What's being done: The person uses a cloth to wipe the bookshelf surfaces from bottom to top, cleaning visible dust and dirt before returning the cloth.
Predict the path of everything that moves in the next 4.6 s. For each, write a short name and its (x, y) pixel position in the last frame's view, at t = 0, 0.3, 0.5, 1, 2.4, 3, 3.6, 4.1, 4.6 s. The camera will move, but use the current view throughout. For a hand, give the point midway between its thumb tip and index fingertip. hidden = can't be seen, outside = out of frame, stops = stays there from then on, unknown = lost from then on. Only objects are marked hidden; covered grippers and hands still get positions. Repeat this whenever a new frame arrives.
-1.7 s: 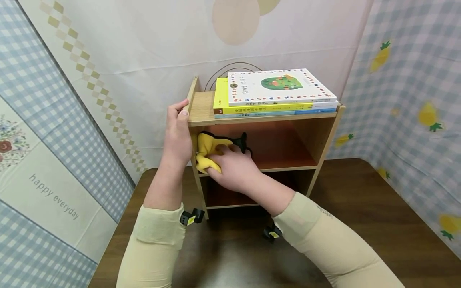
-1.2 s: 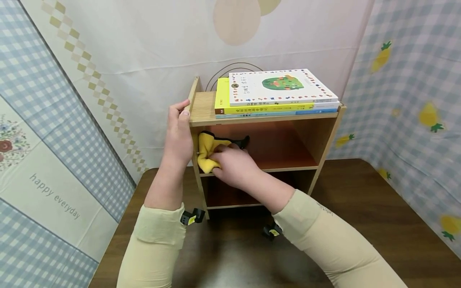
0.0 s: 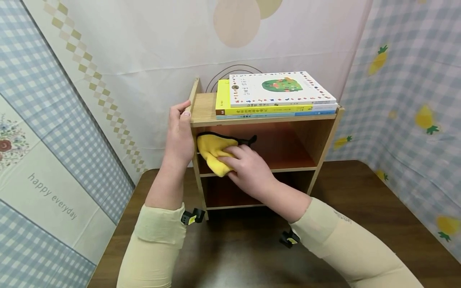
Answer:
yellow cloth with black trim: (219, 152) (226, 153) (232, 152) (248, 156) (302, 175) (332, 166) (351, 143) (353, 128) (346, 126)
right hand: (223, 164) (230, 164) (236, 165) (252, 170) (305, 194) (332, 185) (351, 162) (351, 146) (343, 138)

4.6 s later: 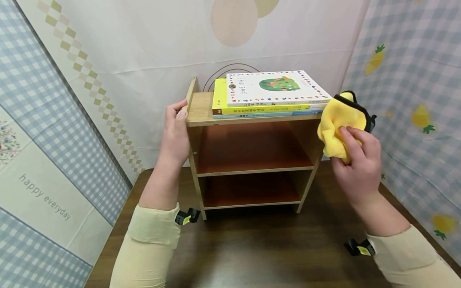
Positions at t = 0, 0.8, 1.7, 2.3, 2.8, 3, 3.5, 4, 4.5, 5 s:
yellow cloth with black trim: (344, 126) (336, 134) (328, 155) (326, 160) (326, 159) (326, 158) (330, 157) (349, 142) (364, 119) (344, 113)
left hand: (188, 105) (187, 105) (187, 105) (186, 120) (194, 158) (197, 169) (202, 176) stops
right hand: (340, 138) (330, 145) (323, 166) (321, 171) (321, 171) (322, 171) (326, 171) (345, 156) (355, 135) (328, 129)

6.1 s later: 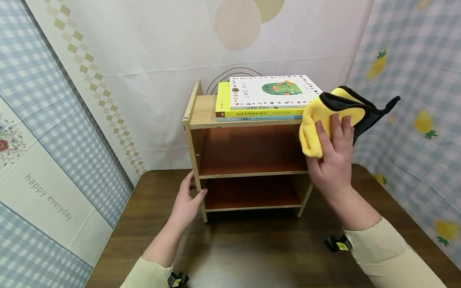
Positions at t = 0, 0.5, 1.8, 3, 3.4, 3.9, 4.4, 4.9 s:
yellow cloth with black trim: (335, 121) (320, 124) (257, 129) (209, 134) (205, 137) (204, 151) (206, 167) (208, 170)
right hand: (312, 135) (295, 140) (237, 149) (191, 156) (191, 157) (192, 170) (196, 185) (200, 190)

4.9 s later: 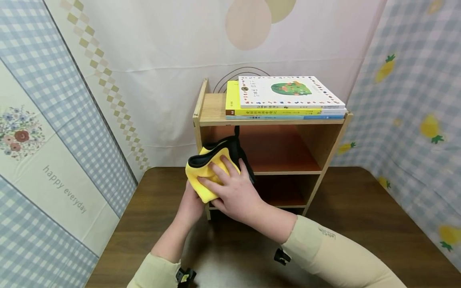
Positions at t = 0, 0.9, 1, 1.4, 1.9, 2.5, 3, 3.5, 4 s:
yellow cloth with black trim: (215, 168) (215, 167) (215, 167) (216, 166) (225, 164) (254, 171) (277, 185) (289, 198) (306, 211)
right hand: (206, 187) (212, 184) (213, 183) (218, 180) (229, 178) (257, 185) (280, 198) (294, 212) (312, 225)

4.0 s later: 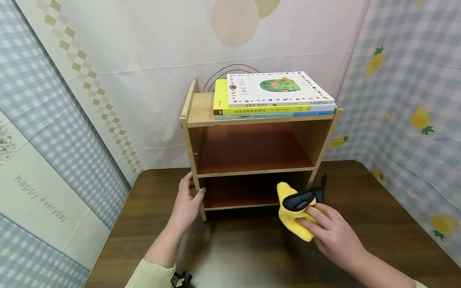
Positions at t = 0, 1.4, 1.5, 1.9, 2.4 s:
yellow cloth with black trim: (299, 209) (329, 221) (327, 224) (316, 232) (316, 232)
right hand: (305, 222) (335, 232) (333, 234) (321, 241) (318, 246)

